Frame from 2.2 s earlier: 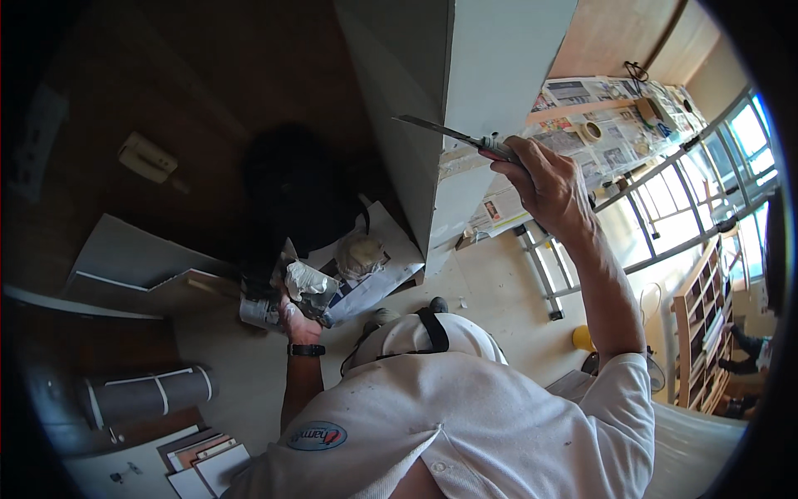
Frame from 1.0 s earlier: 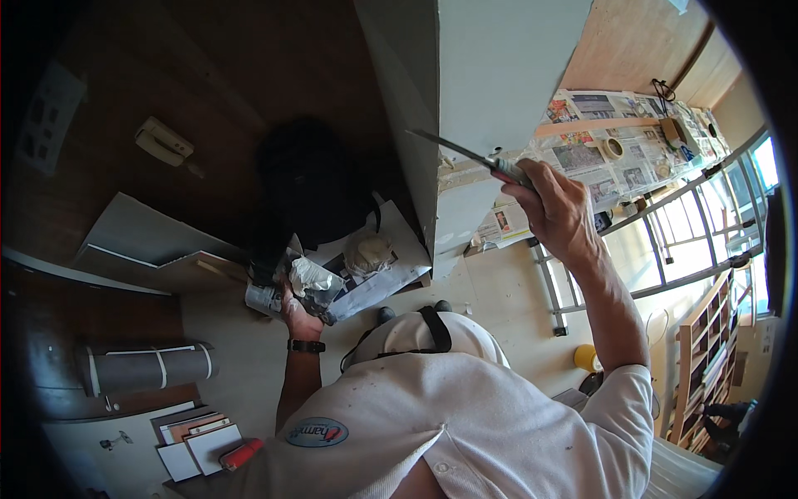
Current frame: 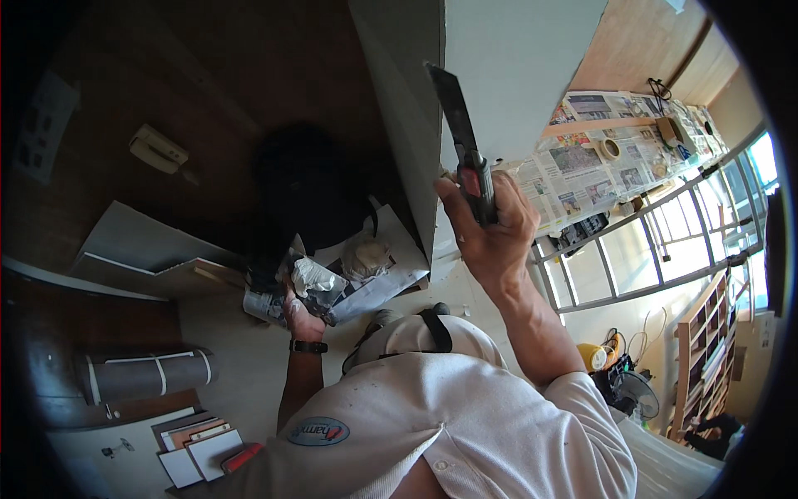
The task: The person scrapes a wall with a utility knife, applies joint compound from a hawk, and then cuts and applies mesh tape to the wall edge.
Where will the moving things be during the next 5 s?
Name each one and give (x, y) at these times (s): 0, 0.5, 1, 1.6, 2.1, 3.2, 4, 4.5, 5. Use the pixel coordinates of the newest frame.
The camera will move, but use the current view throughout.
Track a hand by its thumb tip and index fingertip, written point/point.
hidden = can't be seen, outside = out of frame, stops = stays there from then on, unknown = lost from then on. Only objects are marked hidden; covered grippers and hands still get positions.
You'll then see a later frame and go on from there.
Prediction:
utility knife: (469, 160) (439, 274) (418, 319) (461, 289) (501, 246) (464, 385) (391, 414) (316, 459) (261, 483)
metal hawk blade with joint compound: (317, 283) (295, 260) (293, 257) (296, 259) (289, 258) (286, 260) (299, 282) (277, 359) (265, 435)
left hand: (282, 277)/(299, 267) (267, 248)/(284, 241) (272, 236)/(290, 232) (276, 235)/(293, 233) (269, 238)/(285, 234) (268, 240)/(283, 238) (281, 255)/(303, 262) (267, 347)/(286, 354) (261, 437)/(280, 446)
right hand: (447, 190)/(465, 187) (417, 280)/(432, 285) (407, 331)/(413, 329) (436, 277)/(444, 276) (468, 231)/(470, 232) (449, 378)/(445, 380) (381, 413)/(381, 415) (321, 466)/(310, 452) (265, 493)/(259, 477)

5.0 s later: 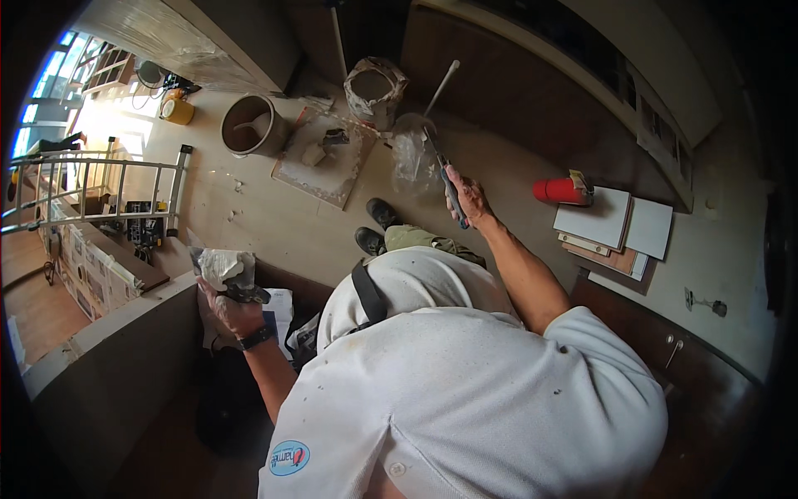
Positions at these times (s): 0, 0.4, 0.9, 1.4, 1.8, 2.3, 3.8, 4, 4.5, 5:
utility knife: (449, 185) (448, 154) (527, 79) hidden hidden hidden hidden hidden hidden hidden
metal hawk blade with joint compound: (227, 271) (277, 300) (386, 236) (515, 139) (541, 156) (533, 127) (503, 90) (510, 83) (498, 80) (499, 78)
wide putty knife: hidden hidden hidden hidden hidden hidden (545, 60) (558, 67) (540, 108) (547, 108)
left hand: (200, 279)/(211, 256) (246, 308)/(254, 285) (348, 267)/(359, 242) (462, 172)/(460, 149) (501, 195)/(488, 173) (472, 158)/(466, 130) (449, 92)/(456, 78) (466, 84)/(474, 74) (459, 72)/(471, 78) (457, 65)/(463, 89)
right hand: (452, 167)/(450, 193) (454, 159)/(440, 147) (532, 82)/(513, 66) (584, 40)/(584, 41) (565, 33)/(566, 35) (585, 26)/(580, 22) (565, 88)/(558, 84) (576, 100)/(577, 88) (566, 137)/(570, 117) (582, 135)/(586, 119)

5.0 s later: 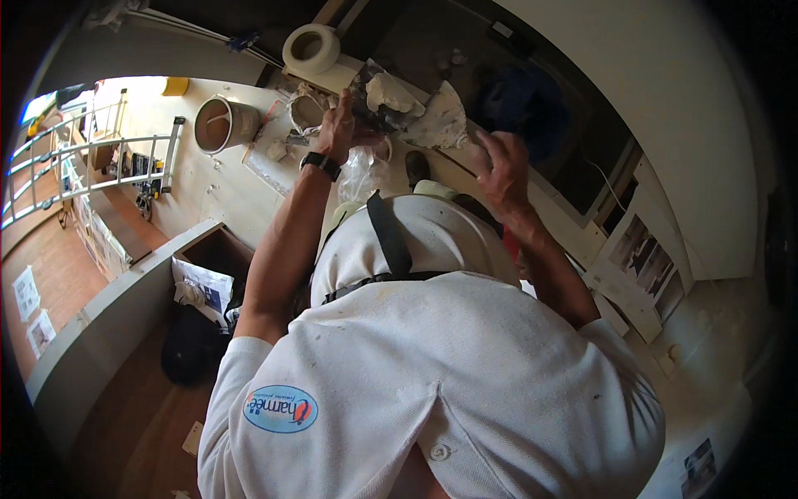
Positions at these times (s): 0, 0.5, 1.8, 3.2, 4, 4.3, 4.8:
roll of white mesh tape: (312, 50) (312, 50) (312, 50) (302, 295) (289, 265) (284, 257) (282, 261)
left hand: (346, 89)/(366, 110) (325, 143)/(333, 146) (290, 100)/(285, 94) (297, 294)/(297, 292) (280, 269)/(280, 267) (276, 262)/(275, 260) (273, 263)/(272, 261)
right hand: (483, 150)/(486, 132) (516, 116)/(519, 106) (518, 106)/(527, 101) (530, 82)/(526, 84) (520, 99)/(528, 94) (492, 100)/(495, 85) (490, 81)/(491, 80)

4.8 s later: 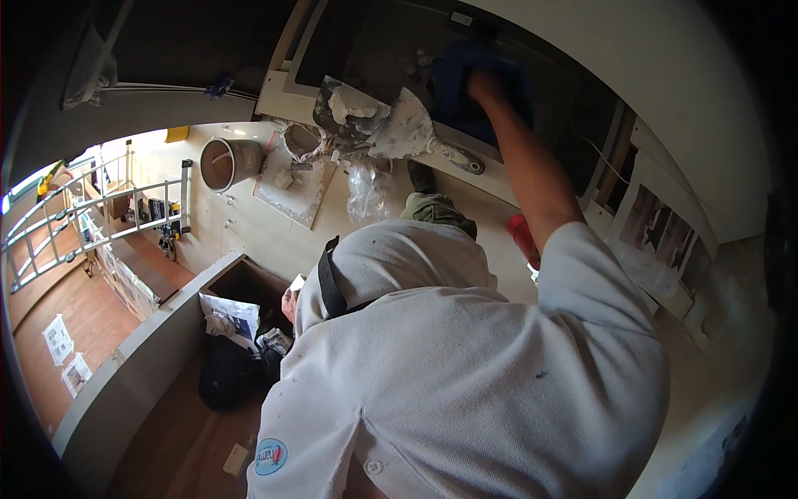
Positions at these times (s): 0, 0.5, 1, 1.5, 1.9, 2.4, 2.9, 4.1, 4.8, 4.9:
utility knife: hidden hidden (477, 132) (318, 268) (280, 268) (309, 238) (328, 191) (258, 273) (208, 301) (198, 293)
roll of white mesh tape: (298, 286) (304, 296) (310, 294) (298, 310) (292, 303) (301, 235) (329, 202) (245, 304) (233, 329) (222, 322)
left hand: (288, 289)/(288, 287) (295, 299)/(293, 295) (304, 292)/(299, 289) (286, 307)/(285, 302) (280, 311)/(281, 302) (290, 258)/(283, 237) (294, 200)/(317, 195) (262, 315)/(243, 300) (234, 331)/(236, 323) (222, 323)/(226, 318)
right hand: (466, 75)/(468, 73) (469, 67)/(471, 70) (466, 138)/(458, 127) (313, 286)/(323, 283) (279, 281)/(283, 272) (323, 257)/(311, 231) (337, 213)/(332, 191) (257, 297)/(261, 282) (219, 306)/(219, 305) (208, 300)/(208, 299)

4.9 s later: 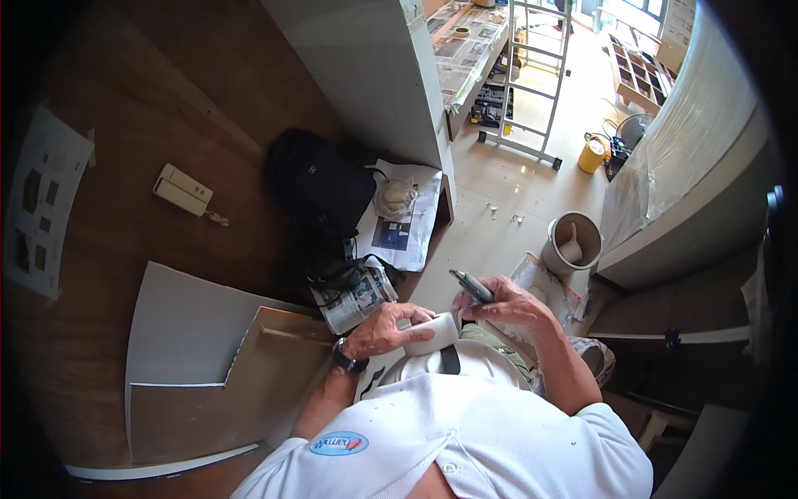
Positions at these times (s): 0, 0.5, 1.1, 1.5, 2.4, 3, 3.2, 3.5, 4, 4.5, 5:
utility knife: (475, 288) (497, 156) (511, 103) (474, 41) (442, 24) (437, 25) (436, 24) (437, 24) (441, 40) (417, 105) (432, 105)
roll of white mesh tape: (429, 334) (441, 206) (450, 134) (412, 71) (402, 42) (400, 45) (400, 45) (400, 45) (401, 87) (354, 143) (357, 120)
strip of mesh tape: hidden (471, 181) (482, 123) (441, 58) (415, 34) (413, 37) (413, 37) (413, 37) (417, 66) (360, 117) (362, 96)
left hand: (428, 334)/(430, 327) (454, 205)/(433, 198) (457, 130)/(444, 130) (420, 64)/(410, 63) (409, 40)/(397, 40) (407, 43)/(397, 41) (406, 43)/(397, 41) (405, 43)/(397, 42) (402, 82)/(388, 89) (352, 140)/(348, 142) (354, 119)/(353, 120)
right hand: (464, 314)/(464, 306) (488, 179)/(487, 175) (498, 119)/(496, 115) (462, 53)/(461, 54) (426, 33)/(426, 33) (423, 33)/(424, 34) (423, 32)/(423, 34) (424, 33)/(425, 33) (426, 54)/(426, 50) (418, 112)/(410, 105) (434, 97)/(440, 115)

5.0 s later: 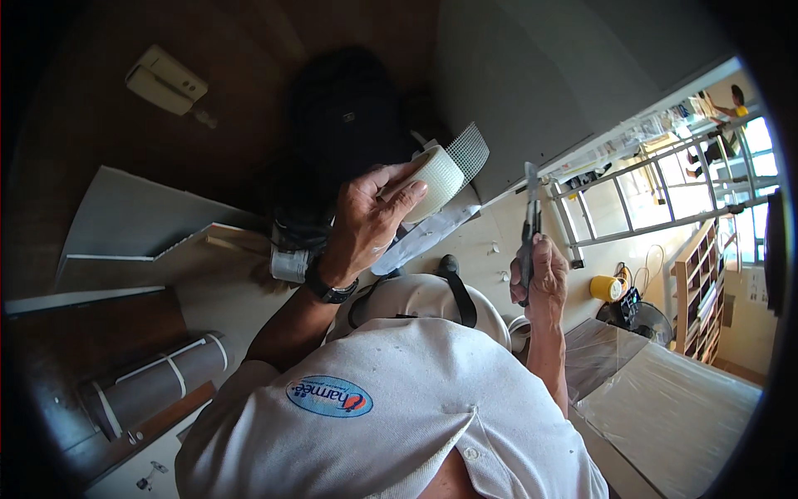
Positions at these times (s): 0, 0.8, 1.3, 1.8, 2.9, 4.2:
utility knife: (530, 237) (515, 223) (505, 222) (507, 224) (499, 247) (464, 203)
roll of white mesh tape: (428, 182) (475, 178) (479, 178) (482, 182) (478, 187) (469, 184)
strip of mesh tape: (468, 150) (513, 148) (514, 147) (513, 152) (518, 178) hidden
left hand: (423, 185)/(425, 168) (472, 184)/(466, 167) (468, 194)/(471, 173) (464, 194)/(473, 173) (483, 221)/(470, 191) (473, 205)/(466, 189)
right hand: (542, 236)/(524, 256) (517, 252)/(533, 221) (512, 259)/(525, 225) (512, 262)/(527, 229) (538, 200)/(541, 165) (502, 237)/(499, 231)

